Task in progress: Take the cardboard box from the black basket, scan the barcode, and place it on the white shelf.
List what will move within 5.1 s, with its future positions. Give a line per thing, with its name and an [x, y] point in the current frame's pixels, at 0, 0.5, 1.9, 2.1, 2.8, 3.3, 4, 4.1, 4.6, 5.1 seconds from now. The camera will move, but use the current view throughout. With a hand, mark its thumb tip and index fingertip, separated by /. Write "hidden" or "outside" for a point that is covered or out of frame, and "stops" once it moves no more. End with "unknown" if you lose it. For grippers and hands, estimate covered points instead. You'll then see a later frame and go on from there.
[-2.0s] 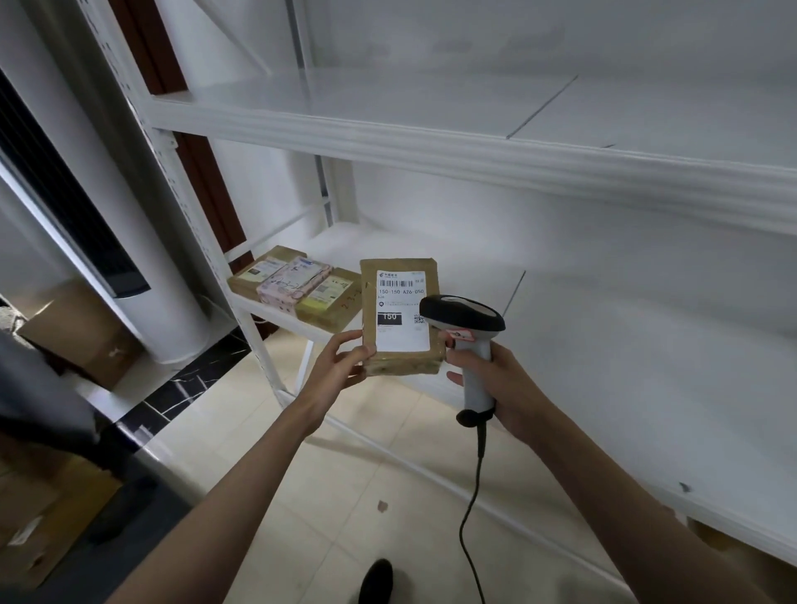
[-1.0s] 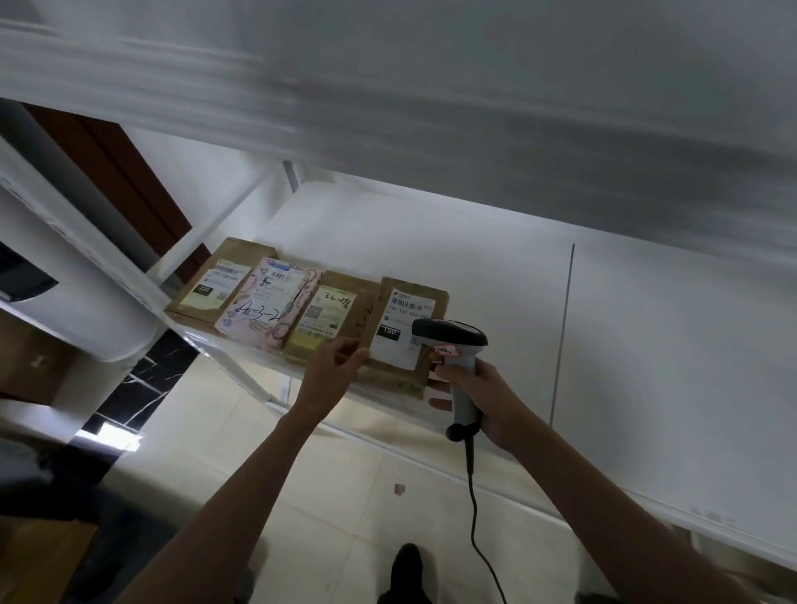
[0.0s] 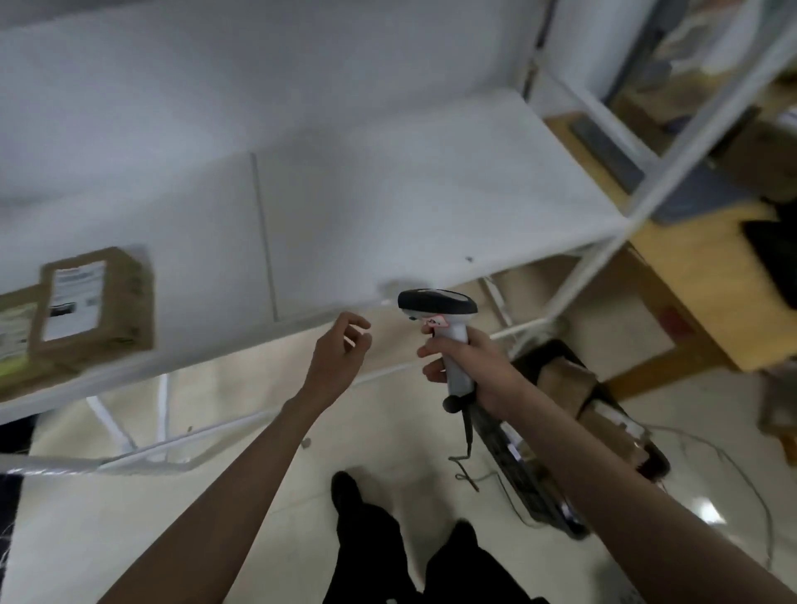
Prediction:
handheld barcode scanner: [447, 325] [629, 409] [659, 532] [653, 529] [649, 522] [664, 462] [523, 367] [502, 359] [406, 291] [335, 296]
pink-edged box with 15H label: hidden hidden [627, 496] [618, 497] [610, 482] [618, 426] [457, 376] [430, 372] [261, 338] [168, 310]
left hand: [365, 337]/[368, 331] [528, 389]/[530, 386] [597, 484]/[590, 478] [607, 492]/[585, 474] [603, 475]/[584, 468] [583, 420]/[571, 412] [420, 387]/[408, 374] [392, 388]/[380, 375] [247, 366]/[219, 348] [190, 341]/[124, 335]
right hand: [426, 346]/[421, 336] [608, 413]/[604, 407] [640, 522]/[639, 519] [636, 523]/[635, 519] [630, 514]/[625, 507] [638, 460]/[633, 452] [501, 387]/[491, 371] [477, 381]/[468, 363] [384, 323]/[368, 299] [334, 339]/[305, 309]

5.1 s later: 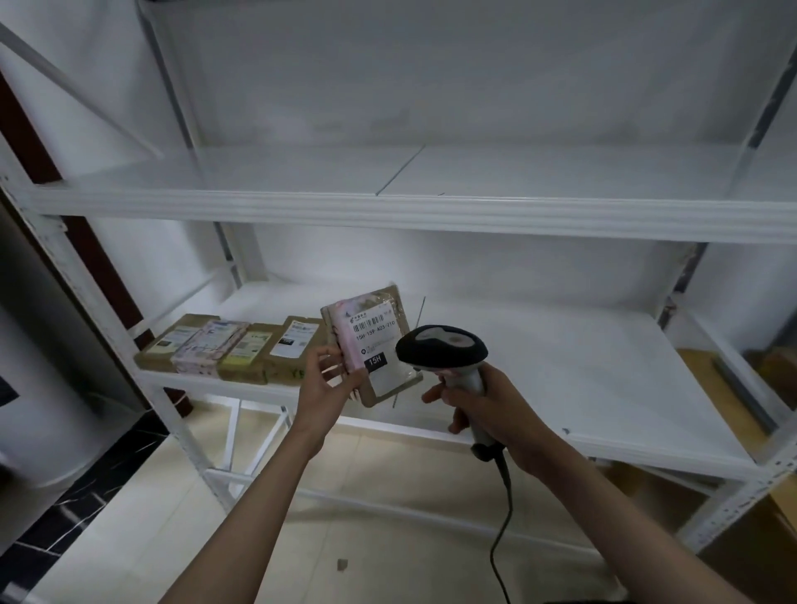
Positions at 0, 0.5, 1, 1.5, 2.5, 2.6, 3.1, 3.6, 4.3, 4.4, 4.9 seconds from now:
handheld barcode scanner: [453, 371] [454, 361] [441, 358] [409, 342] [369, 340] [366, 339] [370, 340] [444, 356] [657, 539] [684, 580] outside
pink-edged box with 15H label: [374, 345] [374, 339] [364, 351] [362, 354] [347, 360] [346, 358] [343, 361] stops
left hand: [364, 370]/[340, 352] [369, 367]/[343, 347] [357, 373]/[331, 358] [340, 356]/[327, 353] [325, 348]/[320, 341] [324, 350]/[319, 339] [325, 358]/[319, 343] [396, 358]/[397, 347] [557, 506]/[570, 501] [576, 528]/[591, 521] [616, 603]/outside
right hand: [444, 394]/[435, 372] [449, 383]/[442, 366] [434, 380]/[427, 363] [397, 359]/[392, 346] [356, 353]/[354, 346] [354, 351]/[353, 344] [356, 352]/[356, 344] [429, 365]/[427, 358] [620, 536]/[627, 535] [648, 576]/[650, 572] outside

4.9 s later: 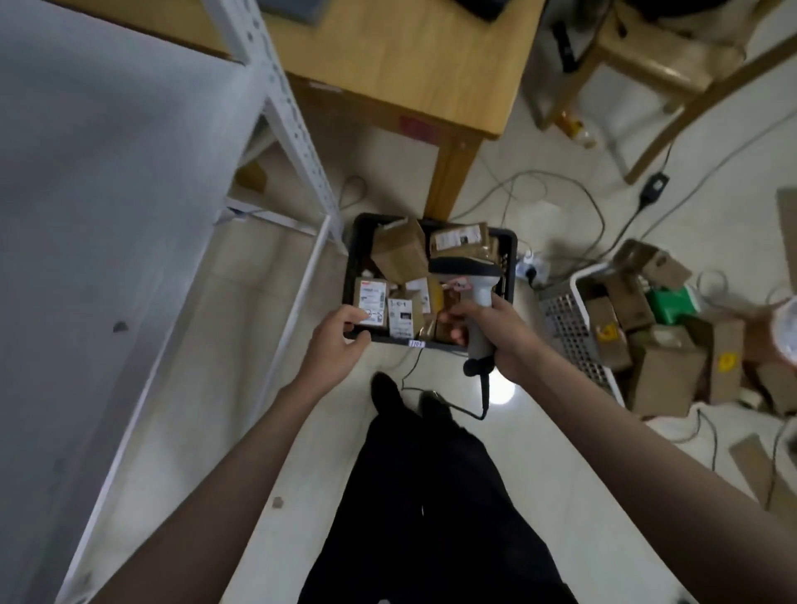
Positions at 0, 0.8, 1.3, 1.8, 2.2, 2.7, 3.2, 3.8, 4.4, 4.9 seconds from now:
handheld barcode scanner: [474, 291] [441, 305] [425, 303] [440, 298] [426, 284] [339, 251] [221, 172] hidden hidden hidden
small box with 220 label: [403, 315] [403, 315] [403, 311] [412, 312] [410, 312] [319, 288] [227, 291] hidden hidden hidden
left hand: [362, 334]/[364, 320] [392, 309]/[392, 308] [393, 306]/[397, 303] [411, 313]/[396, 297] [402, 291]/[396, 296] [300, 286]/[301, 297] [204, 320]/[216, 317] outside unknown
right hand: [452, 311]/[449, 299] [427, 319]/[428, 311] [412, 313]/[411, 308] [427, 310]/[425, 305] [418, 305]/[413, 294] [337, 284]/[329, 276] [234, 241]/[214, 223] unknown

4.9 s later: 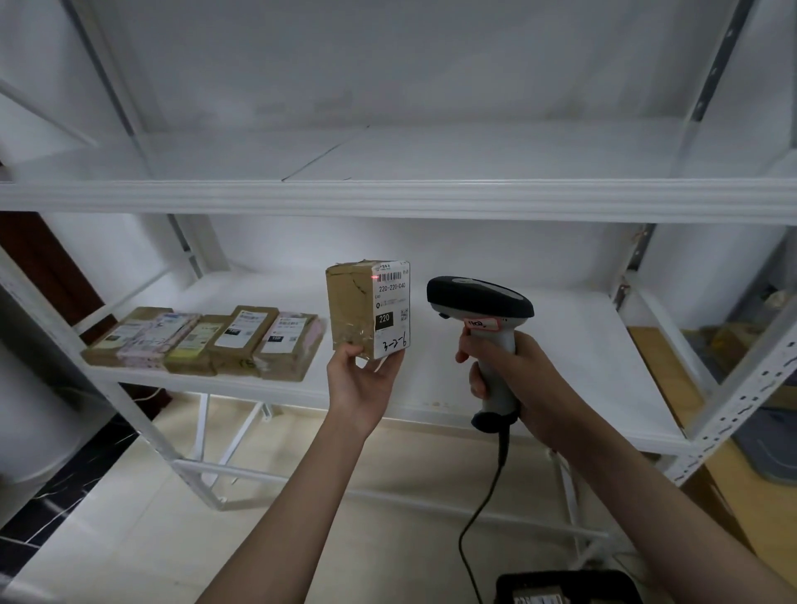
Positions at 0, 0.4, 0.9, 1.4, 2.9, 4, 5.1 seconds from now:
handheld barcode scanner: [488, 329] [452, 326] [372, 322] [347, 329] [564, 499] outside outside
small box with 220 label: [370, 309] [370, 313] [344, 333] [332, 350] [321, 353] stops
left hand: [375, 348]/[375, 325] [360, 336]/[369, 340] [324, 330]/[337, 346] [315, 339]/[324, 349] [481, 455]/[484, 462] outside outside
right hand: [462, 342]/[459, 344] [431, 339]/[424, 328] [357, 332]/[356, 325] [333, 336]/[334, 333] [541, 500]/[539, 495] outside outside

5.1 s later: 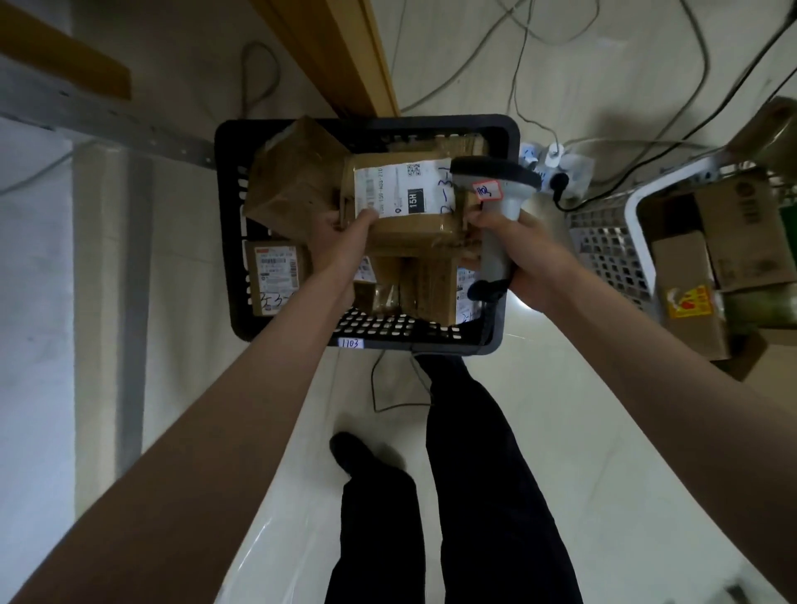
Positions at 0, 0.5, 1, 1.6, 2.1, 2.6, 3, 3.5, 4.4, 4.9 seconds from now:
handheld barcode scanner: [498, 203] [343, 394] hidden hidden hidden hidden hidden hidden hidden hidden
taped box marked 2-3-1: [405, 202] [218, 393] hidden hidden hidden hidden hidden hidden outside outside
left hand: [376, 211]/[355, 216] [123, 405]/[90, 383] unknown
right hand: [469, 225]/[466, 216] [313, 446]/[316, 408] unknown

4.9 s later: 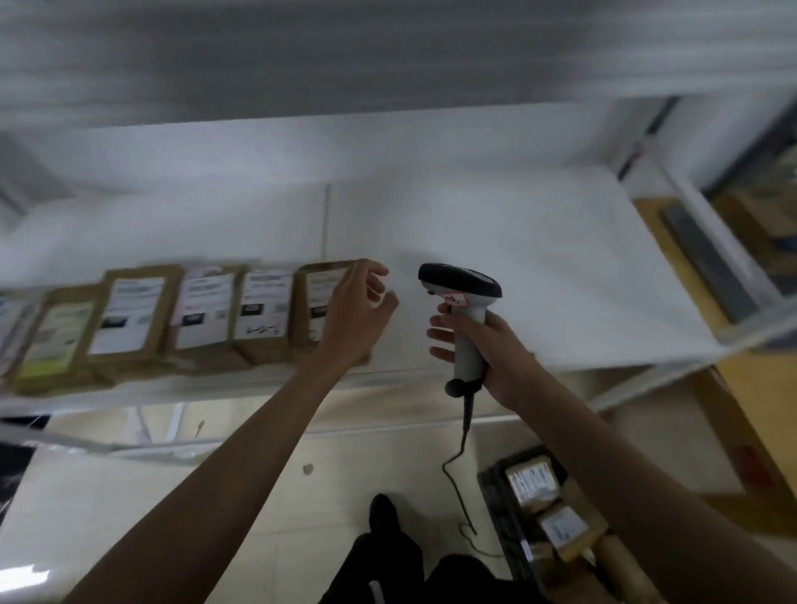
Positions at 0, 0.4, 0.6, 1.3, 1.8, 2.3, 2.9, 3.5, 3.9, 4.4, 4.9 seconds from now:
handheld barcode scanner: [466, 305] [693, 445] [768, 550] [666, 582] [643, 526] [644, 550] [677, 566] outside outside outside outside
large taped cardboard box: [598, 493] [598, 493] [598, 493] [598, 493] [599, 490] [585, 507] [588, 508] [510, 585] outside outside [421, 539]
left hand: [391, 293]/[385, 276] [614, 392]/[625, 385] [657, 475]/[666, 476] [604, 516]/[604, 508] [603, 488]/[599, 484] [594, 495]/[579, 489] [612, 499]/[594, 492] [453, 565]/[478, 587] outside outside outside/[357, 581]
right hand: [441, 320]/[438, 314] [653, 449]/[656, 439] [734, 541]/[732, 536] [651, 574]/[648, 571] [629, 518]/[627, 518] [630, 542]/[628, 541] [660, 560]/[654, 549] outside outside outside outside

